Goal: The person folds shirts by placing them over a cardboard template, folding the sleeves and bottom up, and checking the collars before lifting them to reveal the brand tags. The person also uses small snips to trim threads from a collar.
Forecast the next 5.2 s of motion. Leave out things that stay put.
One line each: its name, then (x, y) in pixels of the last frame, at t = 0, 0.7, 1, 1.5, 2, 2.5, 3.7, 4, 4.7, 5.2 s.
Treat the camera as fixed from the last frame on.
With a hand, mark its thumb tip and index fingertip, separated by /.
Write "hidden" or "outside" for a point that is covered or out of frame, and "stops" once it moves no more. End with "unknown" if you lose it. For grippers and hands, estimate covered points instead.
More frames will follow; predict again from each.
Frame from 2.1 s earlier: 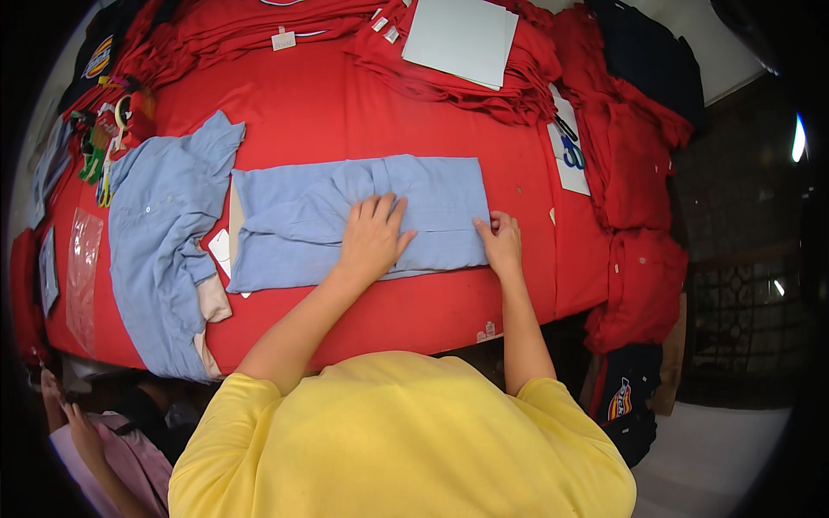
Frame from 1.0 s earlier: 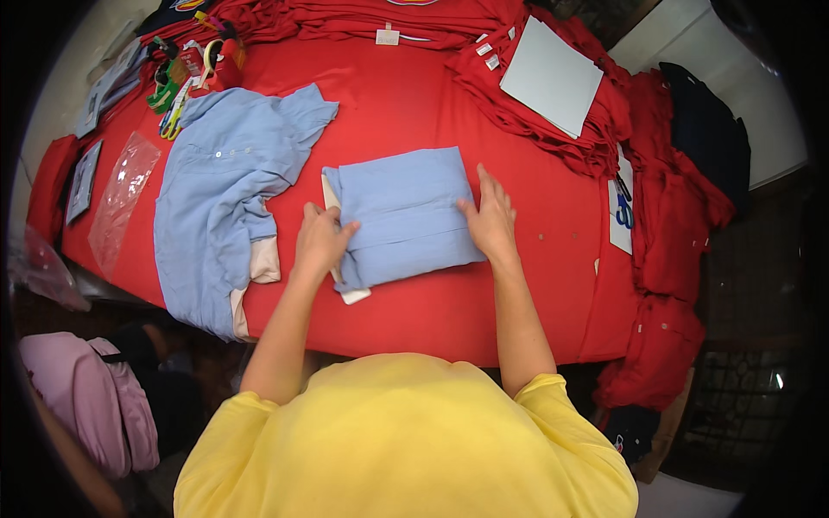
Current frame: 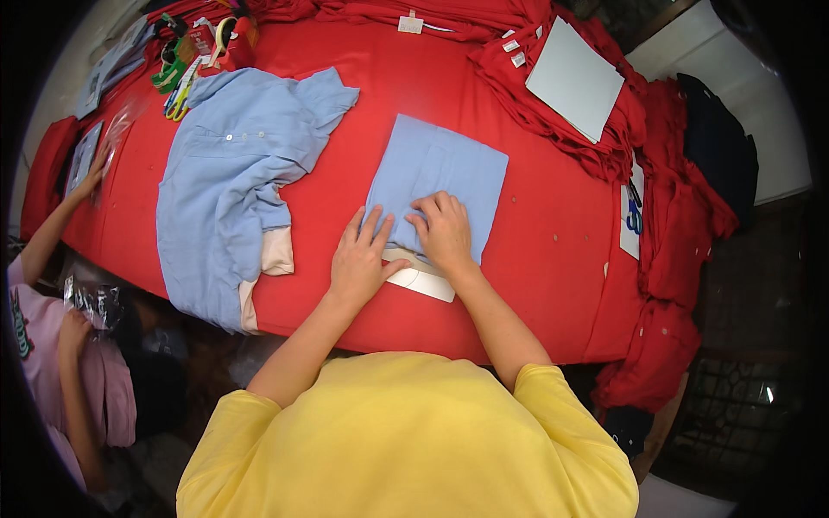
light blue shirt: (435, 194) (432, 198) (433, 196) (433, 180) (433, 185) (434, 188) (434, 184) (434, 184) (434, 173) (423, 163)
left hand: (403, 263)/(389, 218) (407, 264)/(431, 232) (407, 267)/(427, 245) (409, 253)/(428, 229) (374, 212)/(361, 196) (375, 207)/(360, 216) (92, 201)/(86, 208) unknown
right hand: (415, 218)/(416, 210) (489, 281)/(490, 279) (417, 160)/(439, 130) (452, 215)/(473, 192) (468, 240)/(475, 231) (459, 245)/(470, 249) (465, 246)/(476, 242) (477, 248)/(479, 251) (476, 244)/(477, 247) (496, 184)/(494, 181)

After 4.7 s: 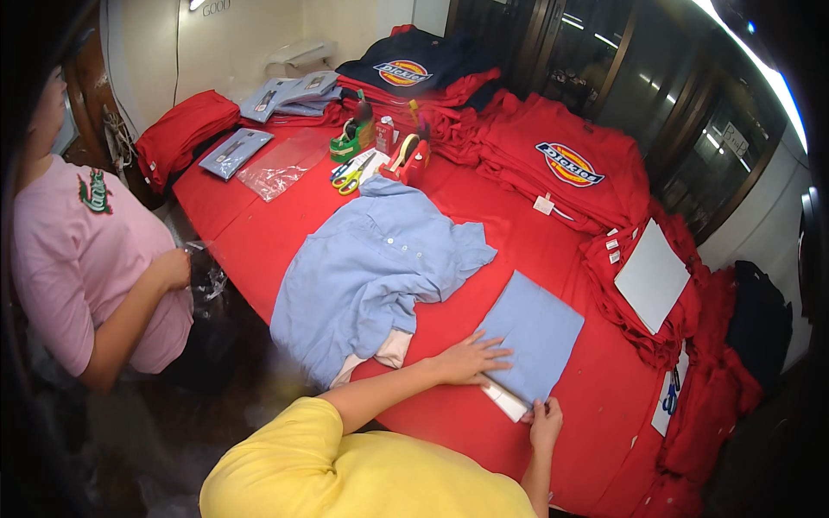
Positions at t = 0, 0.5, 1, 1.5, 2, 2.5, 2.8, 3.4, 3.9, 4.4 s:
light blue shirt: (528, 337) (526, 326) (522, 328) (519, 325) (526, 327) (522, 332) (551, 346) (496, 380) stops
left hand: (485, 387)/(512, 366) (495, 378)/(525, 357) (500, 385)/(525, 370) (499, 383)/(523, 369) (507, 377)/(521, 350) (476, 350)/(466, 330) (491, 308)/(501, 305) (478, 314)/(482, 303) (479, 311)/(479, 309) (481, 310)/(475, 309)
right hand: (539, 400)/(538, 403) (571, 358)/(570, 355) (544, 297)/(548, 292) (577, 294)/(573, 295) (563, 384)/(558, 396) (539, 381)/(542, 385) (595, 376)/(597, 348) (554, 338)/(556, 332) (488, 323)/(488, 315) (542, 341)/(541, 339)

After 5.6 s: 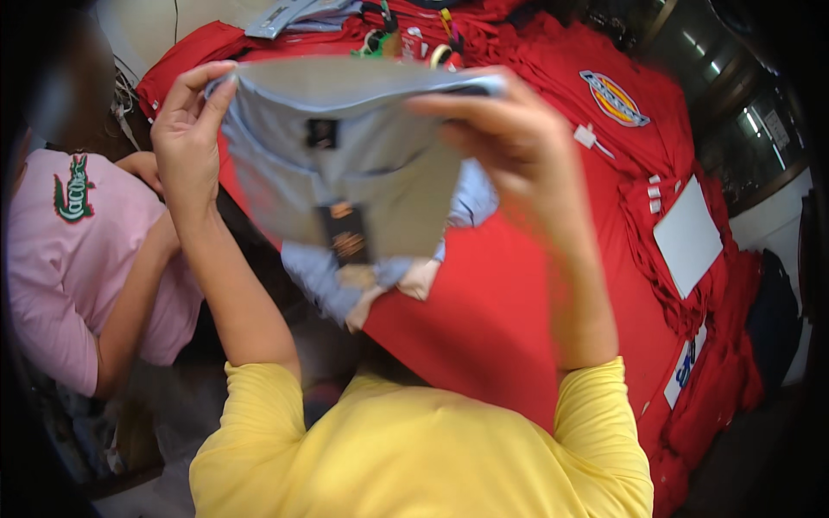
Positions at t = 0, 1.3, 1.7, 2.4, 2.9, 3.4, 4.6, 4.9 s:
light blue shirt: (347, 162) (252, 149) stops
light blue shirt: (330, 282) (385, 186) (437, 134) (754, 423) (613, 358) (551, 331) (544, 341) (551, 333)
left hand: (234, 84)/(233, 69) (322, 158)/(313, 153) (315, 23)/(319, 15) unknown
right hand: (447, 137)/(422, 106) (458, 54)/(454, 52) (611, 50)/(598, 29) unknown

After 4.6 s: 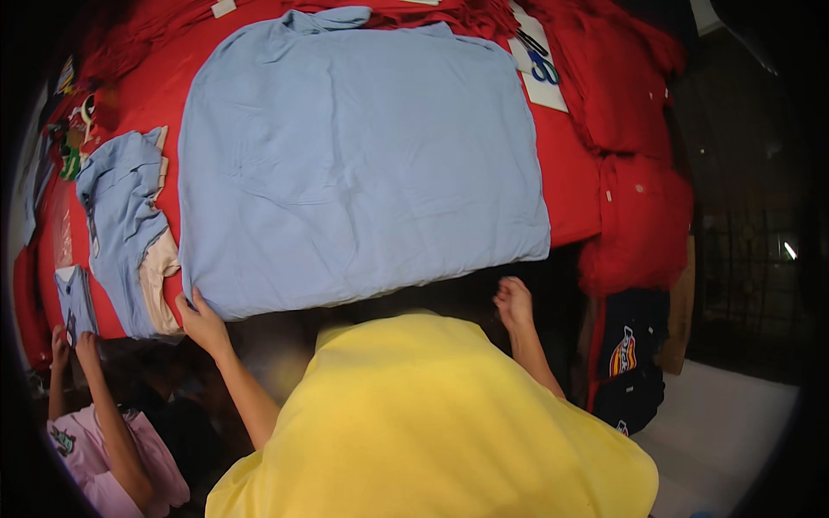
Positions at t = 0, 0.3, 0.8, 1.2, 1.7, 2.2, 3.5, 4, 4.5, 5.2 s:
light blue shirt: (363, 168) (341, 159) (346, 155) (352, 150) (345, 147) (346, 145) (331, 146) stops
cardboard template sheet: outside outside outside outside outside outside outside outside (246, 166) (287, 166)
left hand: (193, 287)/(188, 290) (182, 283)/(176, 271) (210, 178)/(199, 168) (234, 96)/(226, 79) (238, 89)/(223, 71) (242, 87)/(225, 70) (202, 151)/(184, 136) (184, 158)/(170, 142) (188, 252)/(180, 253) (197, 209)/(185, 201)
right hand: (523, 278)/(523, 280) (519, 205)/(528, 183) (496, 87)/(487, 69) (505, 36)/(516, 39) (430, 60)/(427, 49) (423, 35)/(427, 34) outside outside (275, 105)/(269, 103) (319, 91)/(309, 79)

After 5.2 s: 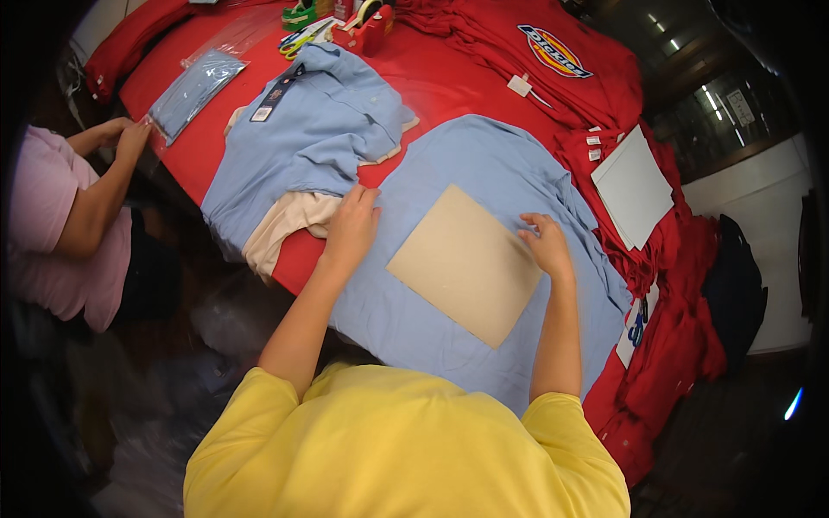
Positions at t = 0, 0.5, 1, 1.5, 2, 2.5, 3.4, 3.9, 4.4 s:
light blue shirt: (479, 265) (485, 282) (486, 279) (485, 259) (485, 262) (498, 274) stops
small black thread snips: (644, 310) (644, 310) (641, 306) (656, 315) (435, 236) (432, 241) (439, 240) stops
left hand: (379, 213)/(378, 197) (375, 188)/(370, 185) (350, 172)/(345, 182) (365, 173)/(361, 180) (395, 184)/(403, 183) (422, 219)/(427, 205) (428, 226)/(433, 207) stops
right hand: (526, 234)/(526, 217) (616, 284)/(617, 279) (642, 316)/(646, 309) (651, 313)/(654, 315) (426, 245)/(433, 230) (419, 252)/(429, 247) (427, 248)/(437, 243) stops

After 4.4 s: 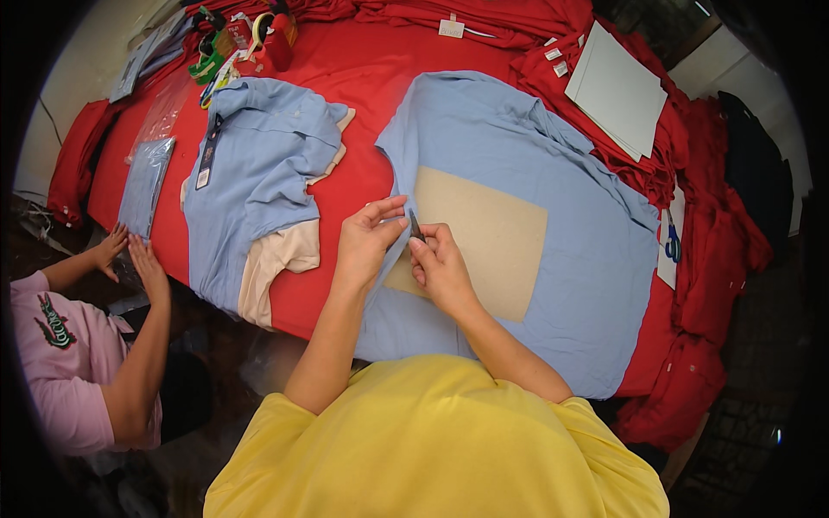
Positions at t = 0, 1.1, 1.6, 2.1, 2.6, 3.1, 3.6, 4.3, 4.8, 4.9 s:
small black thread snips: (416, 228) (426, 253) (413, 252) (426, 243) (414, 253) (443, 228) (430, 185) (406, 170) (415, 159) (413, 157)
left hand: (404, 223)/(401, 198) (392, 249)/(402, 225) (396, 242)/(404, 219) (397, 241)/(403, 218) (395, 243)/(403, 216) (386, 206)/(393, 203) (394, 168)/(392, 169) (389, 161)/(384, 154) stops
right hand: (412, 241)/(414, 234) (417, 263)/(418, 260) (409, 261)/(416, 250) (420, 251)/(427, 248) (408, 259)/(418, 251) (433, 233)/(436, 229) (422, 196)/(431, 187) (398, 182)/(410, 177) (398, 166)/(409, 156) (396, 163)/(406, 159)

